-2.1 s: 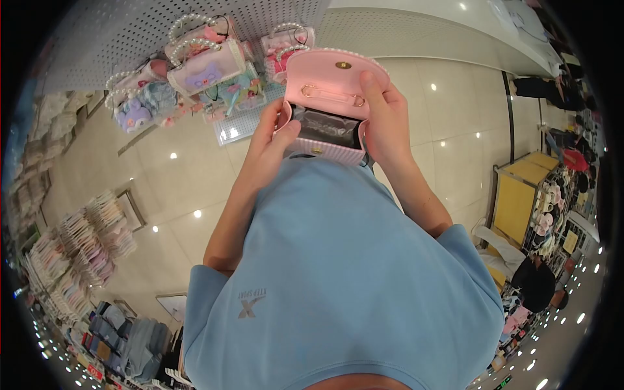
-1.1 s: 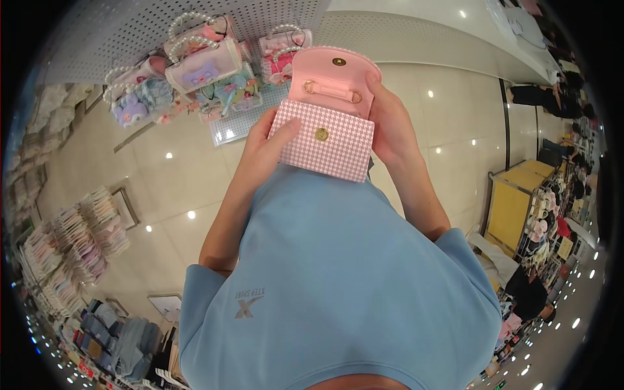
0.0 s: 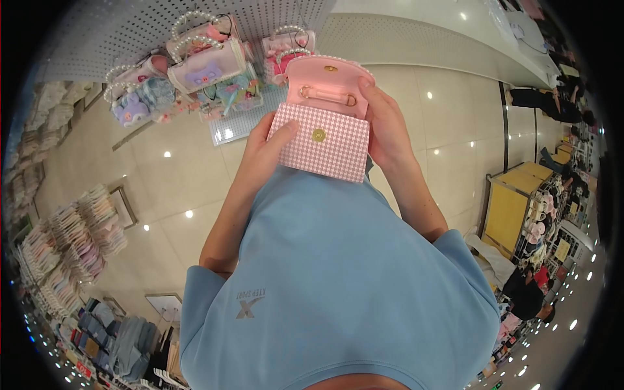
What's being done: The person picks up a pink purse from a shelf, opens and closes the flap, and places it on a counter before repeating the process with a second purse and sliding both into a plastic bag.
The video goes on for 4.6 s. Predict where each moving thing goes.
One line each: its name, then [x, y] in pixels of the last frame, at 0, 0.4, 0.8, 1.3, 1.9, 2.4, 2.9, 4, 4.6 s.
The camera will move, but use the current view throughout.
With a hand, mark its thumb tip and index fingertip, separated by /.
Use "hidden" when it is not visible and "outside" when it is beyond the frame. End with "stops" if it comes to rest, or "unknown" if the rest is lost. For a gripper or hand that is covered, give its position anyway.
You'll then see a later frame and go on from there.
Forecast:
pink houndstooth purse with purple cartoon character: [323, 125] [319, 125] [316, 128] [322, 133] [331, 137] [361, 138] [435, 117] [447, 116] [456, 129]
left hand: [292, 123]/[297, 114] [288, 123]/[294, 113] [286, 126]/[291, 116] [293, 131]/[296, 119] [302, 133]/[306, 121] [336, 131]/[333, 116] [420, 135]/[398, 87] [442, 133]/[416, 100] [450, 138]/[427, 103]
right hand: [367, 78]/[343, 80] [360, 77]/[340, 78] [358, 80]/[338, 81] [367, 87]/[341, 87] [369, 94]/[349, 90] [392, 114]/[384, 98] [457, 99]/[444, 77] [460, 90]/[447, 83] [467, 105]/[459, 99]

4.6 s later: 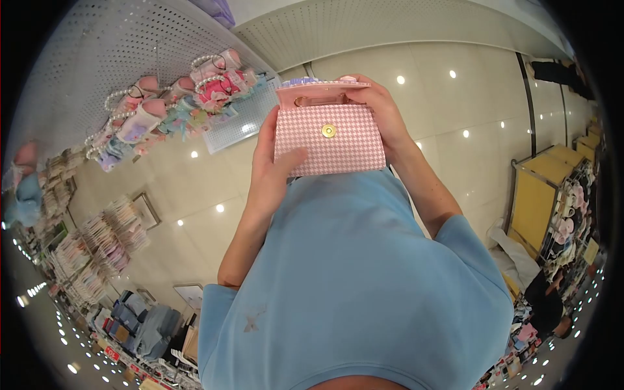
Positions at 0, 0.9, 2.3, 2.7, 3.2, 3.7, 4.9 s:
pink houndstooth purse with purple cartoon character: [329, 131] [352, 144] [339, 132] [337, 131] [333, 130] [333, 126] [302, 134]
left hand: [302, 151]/[281, 110] [343, 181]/[316, 123] [324, 146]/[289, 97] [322, 146]/[288, 96] [329, 167]/[285, 110] [321, 155]/[278, 103] [293, 145]/[254, 135]
right hand: [350, 88]/[337, 84] [377, 91]/[354, 98] [361, 87]/[338, 86] [359, 87]/[336, 84] [360, 85]/[342, 77] [361, 116]/[345, 93] [328, 143]/[332, 83]

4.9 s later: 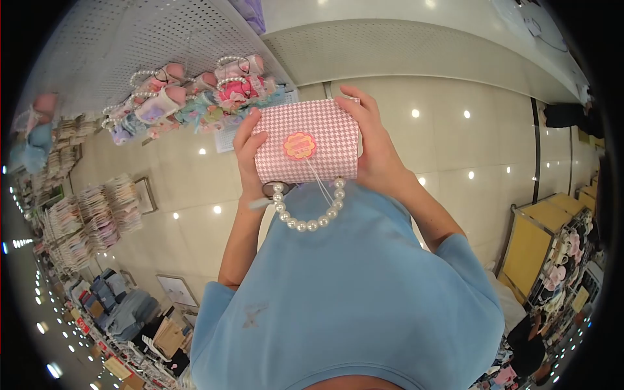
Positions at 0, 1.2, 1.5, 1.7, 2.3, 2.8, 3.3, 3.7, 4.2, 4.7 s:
pink houndstooth purse with purple cartoon character: [306, 141] [279, 140] [288, 153] [301, 159] [316, 183] [264, 186] [231, 187] [238, 191] [284, 173] [411, 168]
left hand: [297, 151]/[263, 134] [275, 162]/[235, 141] [283, 173]/[246, 154] [296, 178]/[260, 162] [307, 197]/[278, 187] [255, 223]/[229, 176] [172, 175]/[206, 162] [210, 200]/[217, 168] [260, 171]/[266, 151] [411, 160]/[406, 148]
right hand: [329, 154]/[340, 98] [296, 158]/[304, 82] [337, 146]/[321, 93] [327, 159]/[323, 123] [345, 171]/[341, 172] [278, 189]/[274, 146] [231, 186]/[235, 171] [240, 189]/[245, 175] [302, 168]/[298, 160] [445, 174]/[432, 166]

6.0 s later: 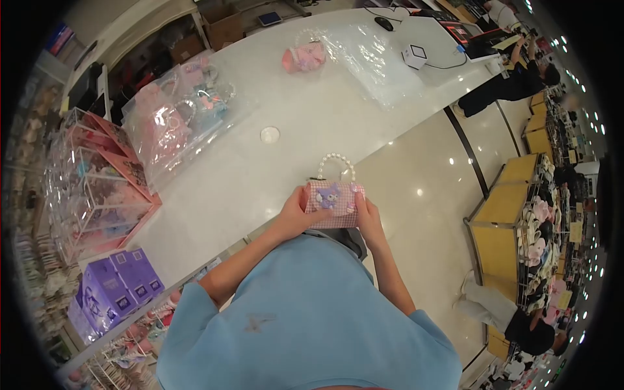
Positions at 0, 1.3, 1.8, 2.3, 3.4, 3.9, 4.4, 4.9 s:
pink houndstooth purse with purple cartoon character: [334, 203] [322, 75] stops
large clear plastic bag: [369, 63] [369, 63] [369, 63] [369, 63] [369, 63] [369, 66] [377, 62] [388, 57]
left hand: [329, 212]/[317, 195] [326, 87]/[302, 67] [346, 137]/[339, 132] [376, 105]/[372, 101] [394, 92]/[387, 84] [388, 87]/[384, 84] [390, 81]/[383, 82] [402, 50]/[399, 52]
right hand: [360, 193]/[347, 198] [335, 73]/[339, 67] [374, 133]/[374, 133] [408, 84]/[409, 82] [415, 77]/[418, 71] [416, 73]/[414, 72] [424, 65]/[422, 59] [429, 64]/[428, 55]

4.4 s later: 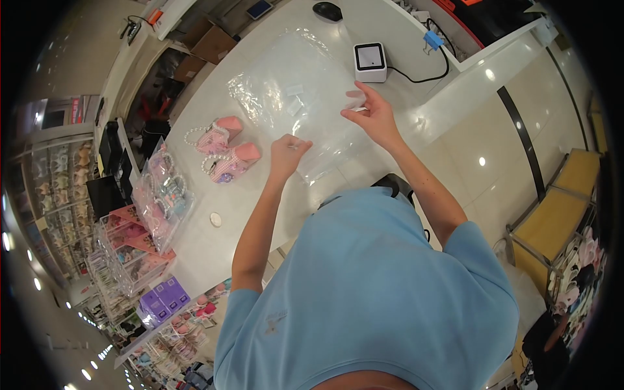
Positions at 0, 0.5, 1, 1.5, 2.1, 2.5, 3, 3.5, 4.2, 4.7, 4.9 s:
pink houndstooth purse with purple cartoon character: [233, 163] [233, 163] [233, 163] [233, 163] [233, 163] [233, 165] [230, 170] [258, 192] [336, 113] stops
left hand: [308, 143]/[301, 146] [277, 121]/[274, 127] [280, 123]/[278, 116] [283, 116]/[289, 107] [290, 108]/[291, 98] [284, 104]/[284, 98] [277, 101]/[276, 97] [267, 88]/[268, 82] [283, 76]/[285, 72] [295, 79]/[294, 73] [304, 90]/[302, 85]
right hand: [347, 110]/[355, 85] [356, 103]/[358, 80] [352, 101]/[348, 84] [352, 101]/[345, 82] [277, 176]/[273, 164] [241, 168]/[231, 144] [237, 177]/[231, 155] [261, 197]/[264, 179] [334, 133]/[345, 117] [329, 125]/[346, 125] [315, 111]/[330, 116]

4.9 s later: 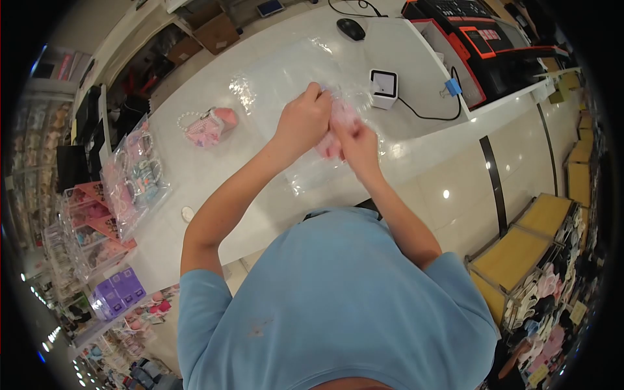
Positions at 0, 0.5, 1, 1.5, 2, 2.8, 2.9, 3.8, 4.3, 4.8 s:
pink houndstooth purse with purple cartoon character: [338, 127] [297, 70] stops
pink checked purse with bow: [211, 127] [211, 127] [208, 130] [219, 131] [374, 110] [329, 153] [320, 107] [312, 116] stops
large clear plastic bag: [302, 112] [292, 108] [281, 103] [289, 102] [291, 116] [313, 112] [313, 114] [308, 111] [309, 113] [315, 114]
left hand: [330, 102]/[328, 96] [330, 124]/[328, 116] [333, 126]/[328, 116] [333, 133]/[329, 130] [335, 111]/[334, 104] [355, 115]/[353, 110] [350, 125]/[349, 118] [286, 161]/[285, 160] [298, 157]/[300, 155] [337, 148]/[338, 147]
right hand: [332, 124]/[341, 132] [327, 145]/[332, 148] [214, 128]/[208, 106] [218, 134]/[223, 118] [395, 134]/[398, 121] [337, 143]/[343, 141] [335, 131]/[340, 131] [368, 137]/[371, 137] [368, 147]/[368, 147] [371, 145]/[368, 147]

